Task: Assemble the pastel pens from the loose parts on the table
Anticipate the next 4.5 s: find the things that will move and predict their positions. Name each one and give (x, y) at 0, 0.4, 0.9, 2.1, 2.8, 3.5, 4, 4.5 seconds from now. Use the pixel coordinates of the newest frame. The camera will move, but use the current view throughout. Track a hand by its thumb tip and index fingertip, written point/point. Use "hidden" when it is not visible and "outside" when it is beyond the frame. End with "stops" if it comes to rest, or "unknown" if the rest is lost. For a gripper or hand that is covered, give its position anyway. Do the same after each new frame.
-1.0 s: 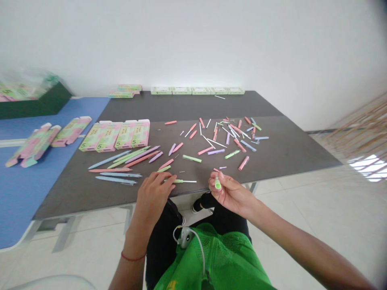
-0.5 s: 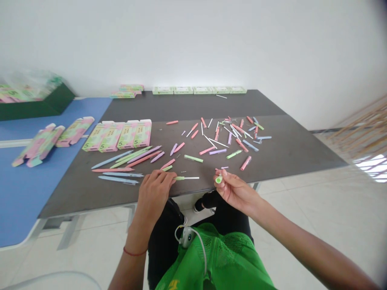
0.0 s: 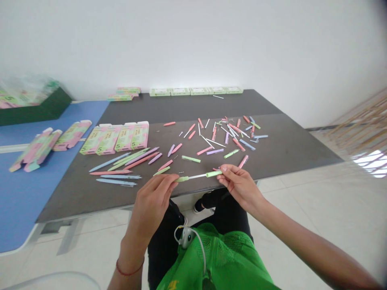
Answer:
green pen tip section with refill: (183, 179) (188, 181) (193, 185) (192, 185) (188, 187) (195, 184) (195, 187) (196, 188)
green pen upper barrel: (214, 173) (210, 176) (207, 184) (208, 184) (208, 186) (217, 175) (220, 176) (221, 178)
left hand: (176, 185)/(181, 179) (183, 187)/(187, 181) (190, 187)/(192, 185) (192, 188)/(191, 179) (193, 192)/(193, 182) (193, 190)/(191, 186) (199, 191)/(199, 186) (200, 191)/(200, 187)
right hand: (221, 168)/(220, 169) (218, 172)/(218, 172) (210, 183)/(211, 181) (213, 184)/(214, 183) (212, 183)/(216, 188) (235, 159)/(215, 173) (230, 161)/(232, 175) (235, 160)/(232, 176)

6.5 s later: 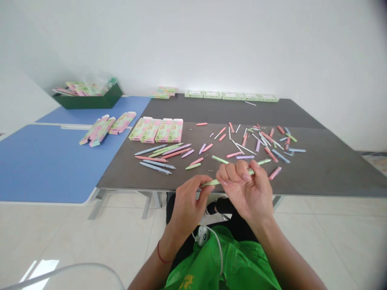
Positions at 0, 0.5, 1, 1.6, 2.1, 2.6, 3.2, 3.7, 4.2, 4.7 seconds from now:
green pen tip section with refill: (210, 184) (180, 183) (177, 154) (150, 176) (147, 172) (149, 178) (142, 175) stops
green pen upper barrel: (238, 175) (200, 185) (195, 156) (164, 182) (163, 180) (163, 176) stops
left hand: (211, 186)/(213, 186) (173, 183)/(177, 183) (153, 176)/(153, 171) (147, 183)/(146, 179) (148, 180)/(150, 173) (158, 178)/(158, 178) (221, 207)/(213, 212) (219, 184)/(207, 197) stops
right hand: (252, 155)/(248, 185) (200, 189)/(198, 185) (198, 158)/(197, 155) (167, 185)/(168, 189) (193, 179)/(190, 177) (232, 181)/(238, 192) stops

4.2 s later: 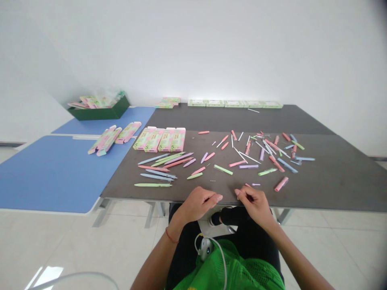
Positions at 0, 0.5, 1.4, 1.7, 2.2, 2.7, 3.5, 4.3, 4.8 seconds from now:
right hand: (236, 191)/(244, 204) (235, 191)/(244, 204) (237, 192)/(256, 206) stops

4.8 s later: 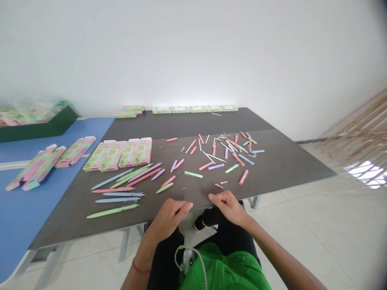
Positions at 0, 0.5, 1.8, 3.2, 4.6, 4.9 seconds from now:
green pen upper barrel: (232, 168) (232, 168) (232, 168) (232, 168) (235, 165) (243, 159)
right hand: (210, 195)/(225, 205) (219, 205)/(225, 206) (243, 183)/(257, 197) (239, 171)/(239, 174) (239, 157)/(238, 165) (243, 157)/(246, 160)

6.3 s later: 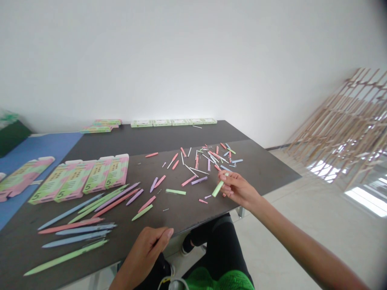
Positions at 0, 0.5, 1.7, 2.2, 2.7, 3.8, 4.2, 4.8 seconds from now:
green pen upper barrel: (218, 188) (216, 178) (219, 169) (221, 174) (218, 175) (210, 186) stops
right hand: (220, 177)/(222, 182) (220, 164)/(219, 173) (220, 163)/(222, 159) (219, 169)/(217, 163) (215, 162)/(216, 169) (217, 184)/(213, 184) (219, 179)/(217, 175) (236, 170)/(247, 182)

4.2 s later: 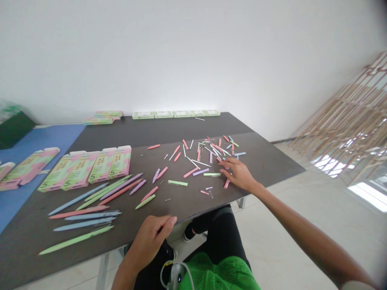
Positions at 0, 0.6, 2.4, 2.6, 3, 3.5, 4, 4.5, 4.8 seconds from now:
green pen tip section: (146, 201) (146, 201) (146, 201) (147, 201) (185, 202) (193, 204) (190, 202) (190, 206) (190, 206)
left hand: (175, 218)/(163, 237) (175, 218)/(163, 236) (143, 209)/(143, 202) (138, 207)/(142, 208) (183, 216)/(183, 217) (193, 217)/(195, 216) (189, 214)/(197, 216) (188, 215)/(199, 222) (190, 216)/(199, 222)
right hand: (221, 171)/(219, 167) (238, 163)/(249, 175) (239, 167)/(249, 175) (240, 166)/(250, 175) (202, 189)/(201, 190) (186, 193)/(196, 197) (196, 183)/(191, 187) (189, 194)/(191, 193) (188, 195)/(191, 194)

